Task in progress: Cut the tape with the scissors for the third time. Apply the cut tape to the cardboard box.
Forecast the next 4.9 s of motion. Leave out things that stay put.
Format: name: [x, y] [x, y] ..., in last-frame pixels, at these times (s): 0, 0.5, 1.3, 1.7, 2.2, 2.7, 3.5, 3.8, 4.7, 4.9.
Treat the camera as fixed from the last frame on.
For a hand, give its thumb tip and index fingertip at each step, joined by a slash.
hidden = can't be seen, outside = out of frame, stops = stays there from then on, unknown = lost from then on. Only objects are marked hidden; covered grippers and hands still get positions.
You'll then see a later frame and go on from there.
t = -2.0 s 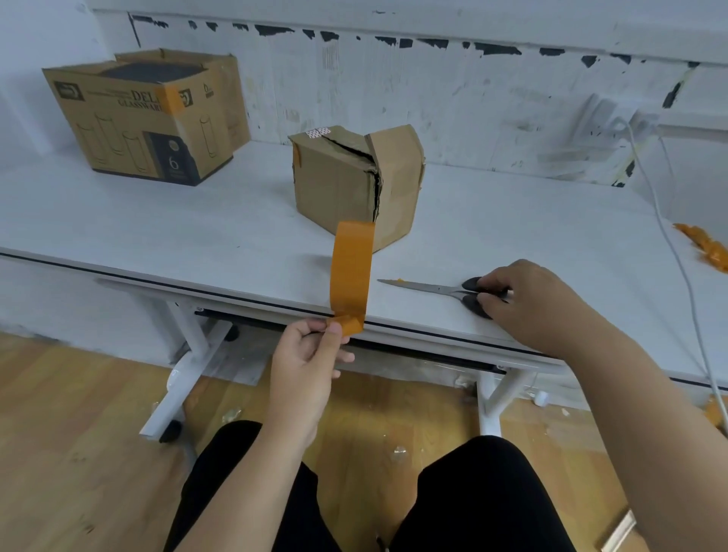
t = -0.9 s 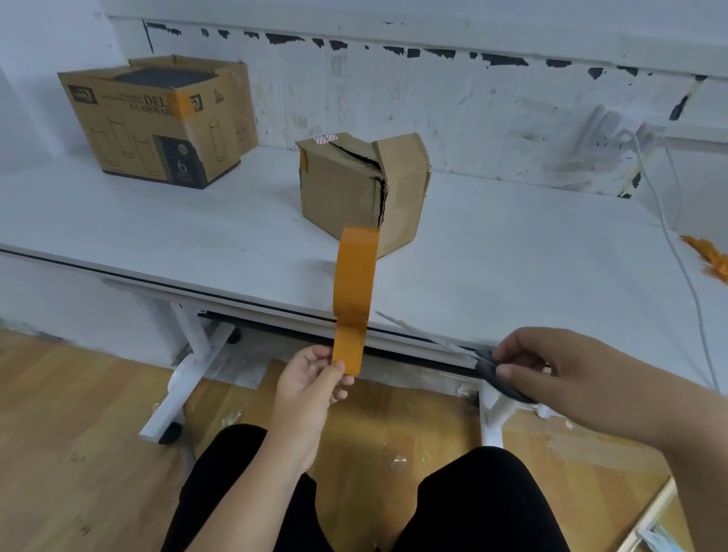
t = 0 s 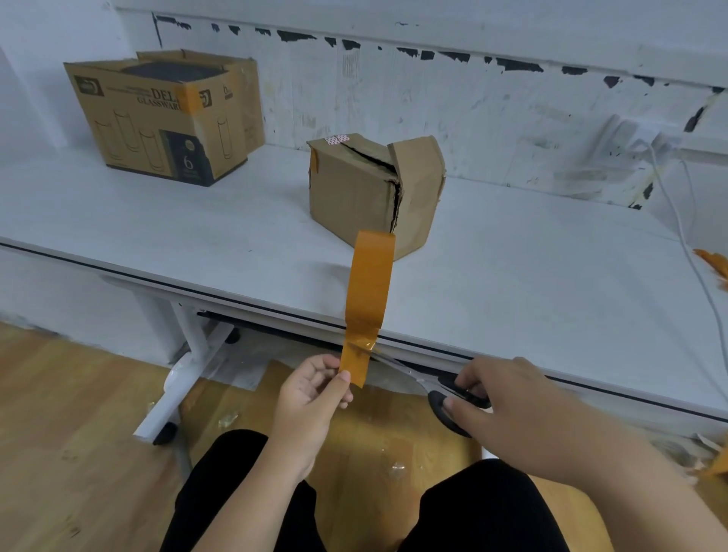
black-handled scissors: [428, 384] [437, 392] [465, 311] [452, 301] stops
small plain cardboard box: [377, 192] [377, 192] [377, 192] [377, 192] [377, 192] [377, 192] [377, 190] [374, 190] [364, 191] [360, 190]
short piece of orange tape: hidden [341, 385] [325, 234] [371, 197] [382, 198] [388, 211] stops
left hand: [345, 376]/[344, 367] [333, 394]/[334, 378] [317, 230]/[330, 215] [362, 185]/[377, 171] [384, 197]/[392, 191] [387, 208]/[403, 198] [385, 202]/[388, 149] [381, 198]/[383, 157] [383, 204]/[381, 169] [384, 204]/[380, 174]
right hand: [443, 387]/[452, 389] [439, 386]/[451, 388] [488, 295]/[480, 288] [373, 191]/[382, 175] [400, 189]/[398, 197] [407, 203]/[405, 211] [408, 207]/[410, 209] stops

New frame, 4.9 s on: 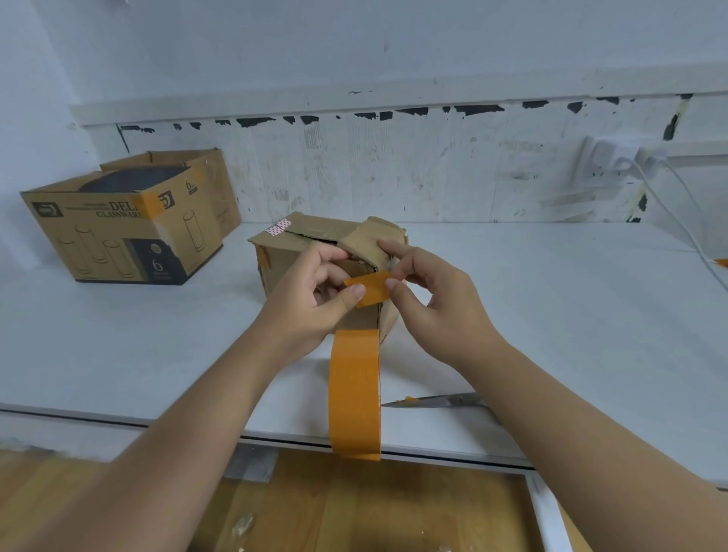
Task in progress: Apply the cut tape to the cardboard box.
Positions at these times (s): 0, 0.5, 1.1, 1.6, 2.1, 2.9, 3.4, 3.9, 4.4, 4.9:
small plain cardboard box: [339, 262] [333, 255] [332, 255] [336, 256] [340, 255] [342, 257] [343, 248] stops
left hand: [362, 286]/[351, 256] [358, 281]/[366, 247] [355, 286]/[361, 255] [358, 281]/[359, 256] [364, 280]/[363, 254] [367, 277]/[365, 256] [366, 275]/[364, 261] [357, 270]/[358, 263] [351, 275]/[357, 269] [354, 271]/[359, 262]
right hand: [388, 282]/[392, 287] [385, 289]/[388, 295] [384, 298]/[386, 300] [387, 287]/[387, 291] [383, 286]/[381, 289] [384, 285]/[386, 289] [380, 281]/[383, 286] [376, 278]/[379, 290] [382, 274]/[388, 259] [369, 276]/[380, 260]

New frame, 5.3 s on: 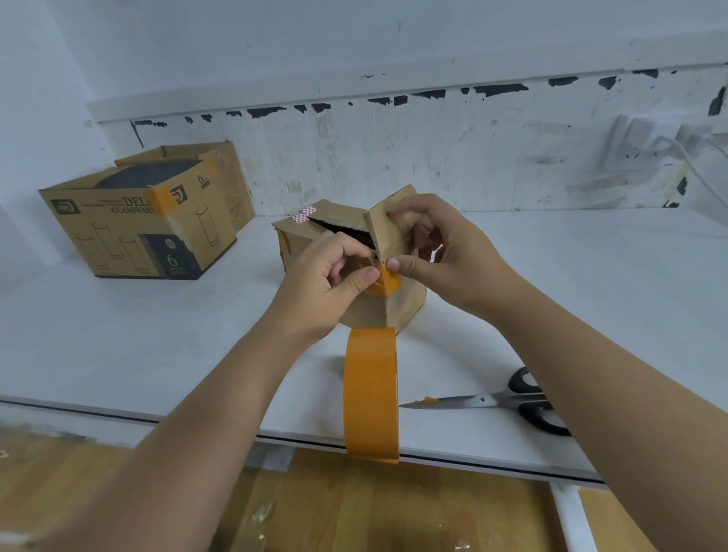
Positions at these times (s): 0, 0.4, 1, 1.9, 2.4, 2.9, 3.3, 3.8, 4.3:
left hand: [375, 268]/[374, 257] [372, 279]/[378, 260] [379, 279]/[375, 255] [366, 260]/[376, 256] [368, 258]/[378, 255] [378, 271]/[380, 255] [380, 283]/[377, 251] [381, 279]/[376, 252] [392, 277]/[378, 255]
right hand: [387, 260]/[389, 214] [389, 261]/[391, 192] [390, 282]/[394, 255] [387, 264]/[396, 253] [391, 259]/[398, 255] [387, 272]/[393, 252] [386, 290]/[388, 258] [390, 276]/[397, 258] [392, 264]/[404, 262]

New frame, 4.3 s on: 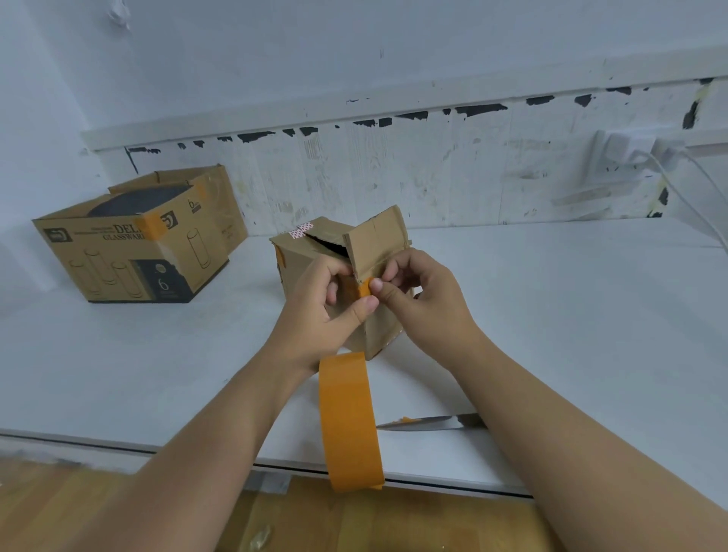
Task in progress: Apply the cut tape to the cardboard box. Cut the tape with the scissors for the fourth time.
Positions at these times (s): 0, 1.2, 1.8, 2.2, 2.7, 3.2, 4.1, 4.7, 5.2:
small plain cardboard box: [347, 272] [379, 271] [371, 272] [369, 276] [365, 277] [365, 278] [365, 270] [371, 286] [371, 286]
short piece of orange tape: [363, 290] hidden hidden [300, 282] stops
left hand: [373, 299]/[359, 278] [308, 280]/[291, 236] [334, 291]/[295, 238] [339, 292]/[312, 249] [344, 297]/[313, 250] [338, 296]/[315, 250] [343, 296]/[310, 252] [295, 315]/[266, 278] [343, 491]/[347, 480]
right hand: [374, 285]/[386, 283] [368, 307]/[344, 267] [359, 289]/[360, 275] [349, 296]/[358, 280] [345, 302]/[354, 275] [354, 295]/[354, 277] [347, 294]/[352, 276] [366, 286]/[356, 245] [350, 424]/[358, 375]

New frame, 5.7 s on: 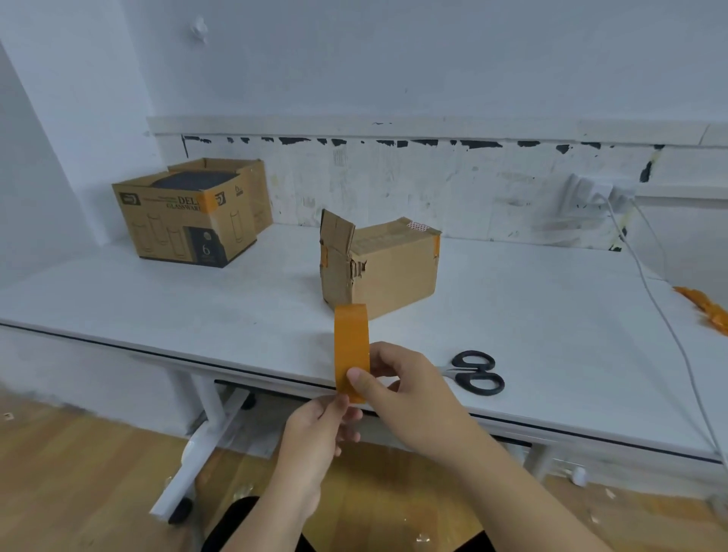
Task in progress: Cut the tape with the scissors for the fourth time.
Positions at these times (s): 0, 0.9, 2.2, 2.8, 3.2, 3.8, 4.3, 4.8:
orange tape roll: [351, 351] [348, 360] [344, 318] [348, 322] [354, 314] stops
left hand: [343, 390]/[354, 404] [341, 412]/[347, 442] [317, 452]/[326, 489] [319, 446]/[323, 483] [335, 428]/[337, 462] [341, 402]/[347, 426] [341, 409]/[347, 432] [340, 416]/[344, 435]
right hand: [351, 366]/[349, 370] [340, 377]/[339, 382] [339, 324]/[335, 334] [342, 340]/[345, 337] [346, 346]/[344, 335] [367, 336]/[373, 314] [405, 358]/[391, 350] [482, 377]/[477, 368]

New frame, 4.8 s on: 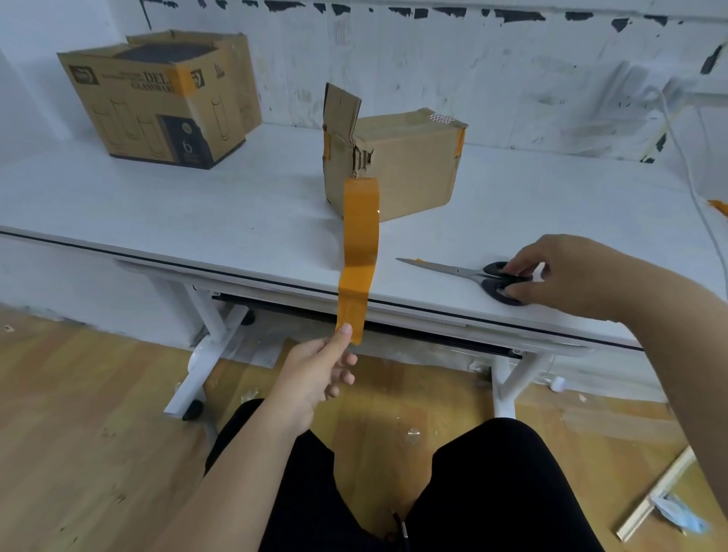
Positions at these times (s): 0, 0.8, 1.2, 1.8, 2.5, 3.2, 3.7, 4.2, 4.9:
orange tape roll: [362, 222] [361, 223] [361, 223] [358, 235] stops
black-handled scissors: [478, 275] [457, 349] [462, 352] [450, 349] [441, 344] [428, 339] [434, 342] [420, 333] [433, 327]
left hand: [350, 323]/[352, 342] [336, 275]/[345, 295] [344, 306]/[345, 306] [346, 310]/[345, 322] [351, 341]/[355, 334] [346, 315]/[356, 332] [356, 334]/[355, 323] [352, 342]/[359, 335] [323, 359]/[331, 359]
right hand: [504, 285]/[498, 277] [492, 360]/[492, 360] [492, 363]/[494, 363] [478, 363]/[481, 366] [471, 362]/[481, 361] [458, 355]/[469, 355] [467, 360]/[480, 365] [448, 349]/[461, 343] [464, 333]/[473, 327]

